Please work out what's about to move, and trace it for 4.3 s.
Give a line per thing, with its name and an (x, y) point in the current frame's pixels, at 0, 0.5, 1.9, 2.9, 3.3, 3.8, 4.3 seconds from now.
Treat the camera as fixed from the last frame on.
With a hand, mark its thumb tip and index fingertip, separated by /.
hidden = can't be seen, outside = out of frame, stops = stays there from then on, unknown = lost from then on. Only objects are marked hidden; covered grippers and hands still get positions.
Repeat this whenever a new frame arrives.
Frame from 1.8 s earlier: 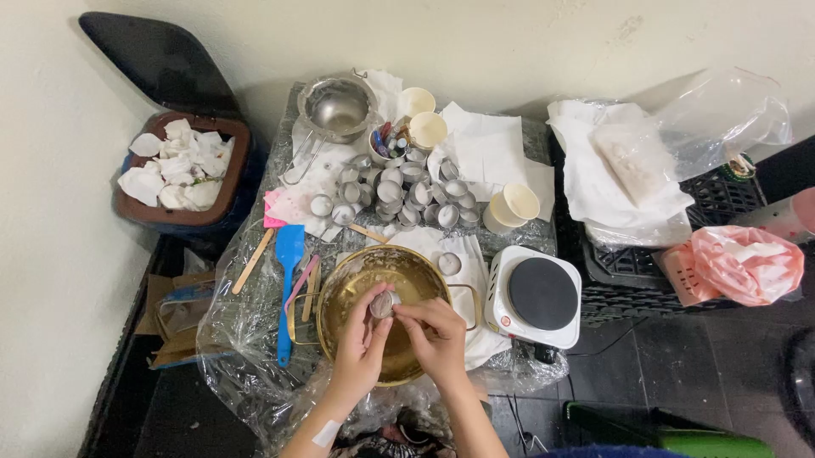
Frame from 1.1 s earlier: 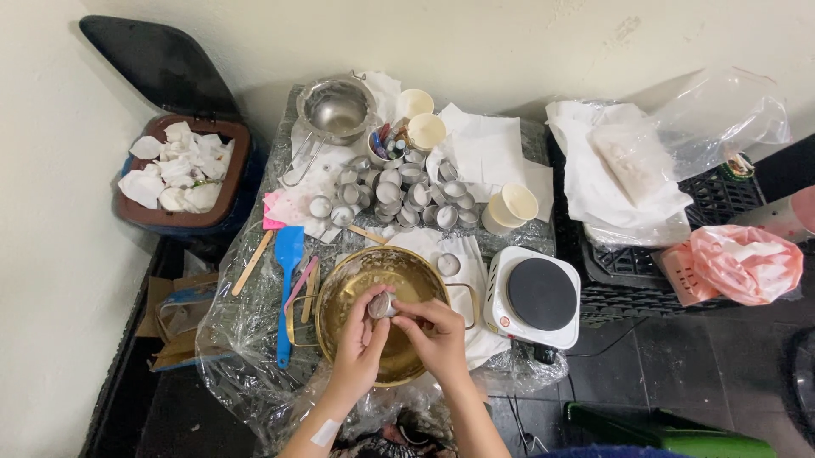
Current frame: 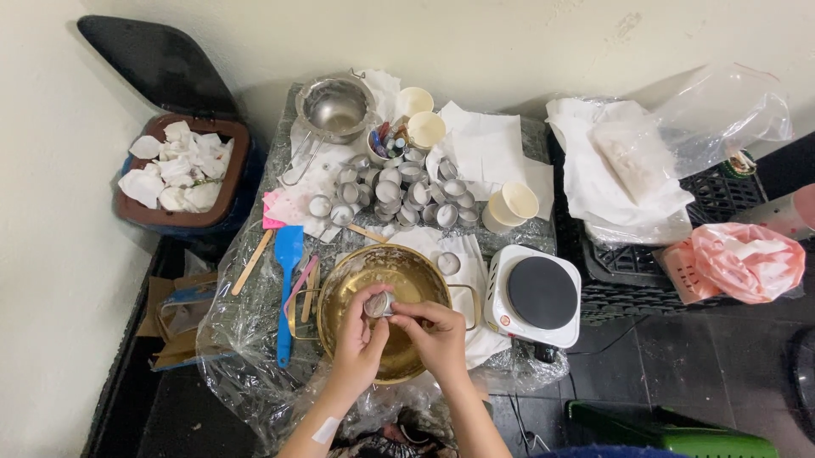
small aluminum tealight cup: (378, 304) (382, 306) (378, 314) (339, 308) (393, 261) (442, 257) (433, 255)
left hand: (386, 320)/(382, 287) (388, 321)/(385, 288) (383, 329)/(386, 300) (346, 325)/(338, 290) (407, 265)/(392, 256) (453, 243)/(443, 229) (432, 207)/(420, 180)
right hand: (396, 319)/(396, 307) (397, 316)/(398, 306) (394, 323)/(396, 318) (385, 329)/(403, 330) (415, 313)/(422, 319) (412, 318)/(409, 308) (405, 322)/(396, 308)

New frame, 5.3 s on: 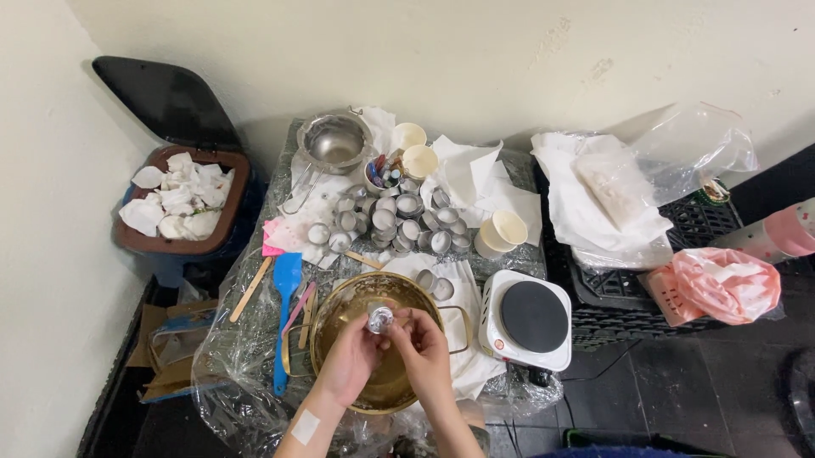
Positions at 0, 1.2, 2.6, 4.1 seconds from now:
small aluminum tealight cup: (379, 319) (373, 313) (361, 312) (364, 329)
left hand: (363, 313)/(388, 306) (359, 313)/(377, 292) (344, 314)/(361, 294) (341, 322)/(376, 318)
right hand: (394, 329)/(395, 316) (392, 332)/(394, 325) (394, 327)/(398, 310) (380, 345)/(380, 338)

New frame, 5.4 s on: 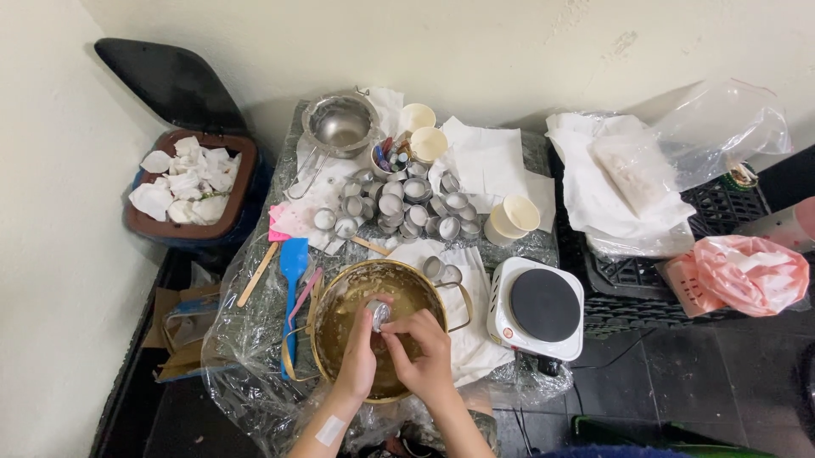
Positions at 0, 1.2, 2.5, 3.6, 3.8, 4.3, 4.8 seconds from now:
left hand: (363, 310)/(389, 301) (375, 323)/(366, 288) (364, 320)/(374, 292) (371, 321)/(379, 291) (373, 323)/(382, 292) (371, 322)/(382, 296) (376, 322)/(392, 301)
right hand: (388, 335)/(389, 331) (396, 325)/(404, 326) (415, 313)/(410, 303) (402, 315)/(404, 311) stops

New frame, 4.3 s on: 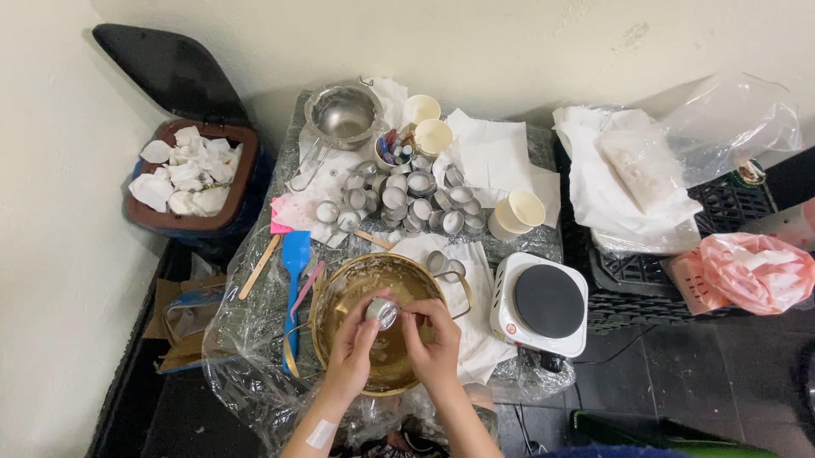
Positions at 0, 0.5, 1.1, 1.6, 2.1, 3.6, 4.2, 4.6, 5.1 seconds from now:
small aluminum tealight cup: (382, 313) (384, 315) (384, 315) (383, 314) (367, 308) (380, 312) (433, 286) (446, 271) (459, 256)
left hand: (374, 318)/(385, 292) (379, 319)/(395, 297) (380, 318)/(398, 304) (386, 318)/(401, 310) (376, 327)/(357, 286) (391, 330)/(375, 296) (400, 333)/(381, 292) (402, 333)/(403, 315) (400, 333)/(399, 315)
right hand: (406, 314)/(408, 308) (406, 313)/(407, 309) (404, 316)/(406, 311) (403, 317)/(404, 314) (392, 319)/(401, 316) (404, 326)/(410, 316) (420, 291)/(433, 271) (450, 254)/(445, 234) (388, 208)/(409, 188)

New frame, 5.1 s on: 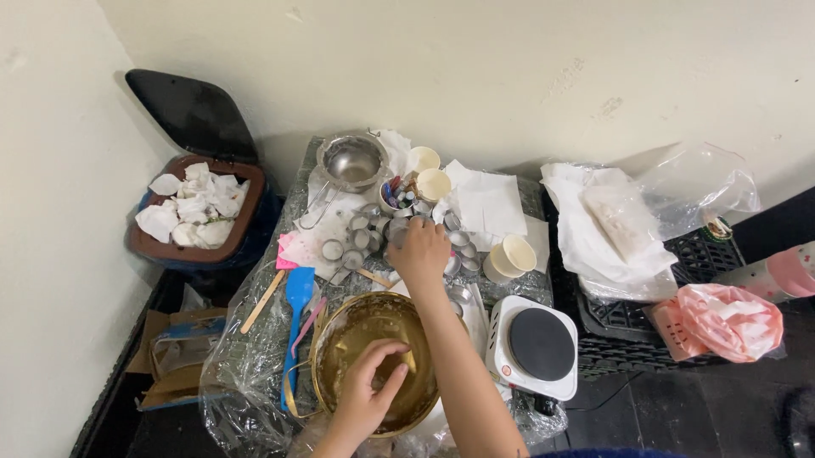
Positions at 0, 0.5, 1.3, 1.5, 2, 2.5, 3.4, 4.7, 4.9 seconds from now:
small aluminum tealight cup: hidden (383, 349) (374, 346) (375, 350) (374, 340) (373, 345) (375, 343) (366, 342) (367, 343)
left hand: (404, 367)/(403, 349) (388, 361)/(379, 321) (384, 363)/(372, 323) (366, 355)/(373, 322) (354, 339)/(376, 316) (355, 344)/(377, 329) (376, 352)/(376, 322) (362, 342)/(361, 327) (363, 343)/(362, 328)
right hand: (393, 247)/(413, 229) (391, 377)/(393, 340) (412, 336)/(400, 337) (408, 340)/(395, 336) (418, 336)/(413, 332) (399, 334)/(393, 337) (399, 351)/(400, 344) (383, 360)/(377, 342) (382, 360)/(378, 344)

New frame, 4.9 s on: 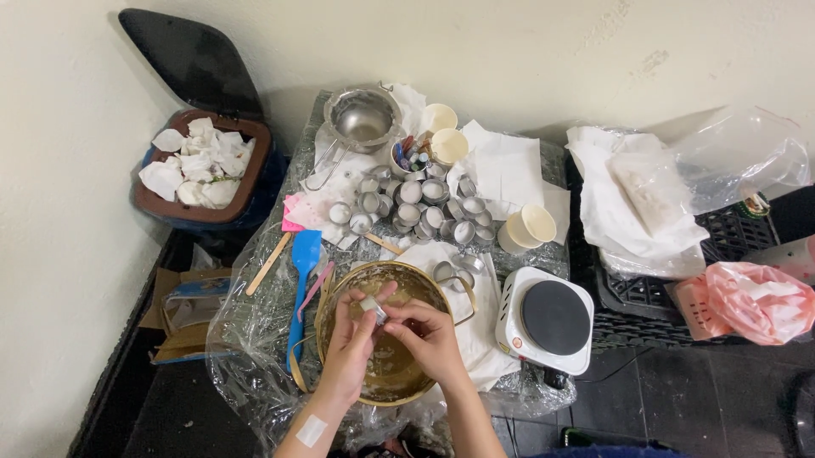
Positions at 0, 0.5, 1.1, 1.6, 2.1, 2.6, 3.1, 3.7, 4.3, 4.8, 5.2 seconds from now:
small aluminum tealight cup: (373, 310) (373, 309) (374, 310) (377, 312) (356, 308) (364, 314) (378, 316) (380, 316) stops
left hand: (369, 311)/(368, 296) (368, 309)/(369, 294) (366, 310)/(370, 294) (371, 311)/(374, 296) (334, 299)/(360, 291) (344, 302)/(375, 297) (365, 309)/(382, 294) (372, 314)/(384, 296) (380, 325)/(369, 285) (385, 334)/(370, 287) (384, 326)/(373, 288)
right hand: (388, 329)/(385, 312) (389, 326)/(388, 314) (391, 326)/(387, 314) (395, 323)/(392, 315) (404, 303)/(405, 296) (398, 306)/(400, 299) (396, 312)/(396, 306) (394, 320)/(392, 313) (412, 298)/(408, 290) (400, 307)/(393, 293) (400, 308)/(389, 300)

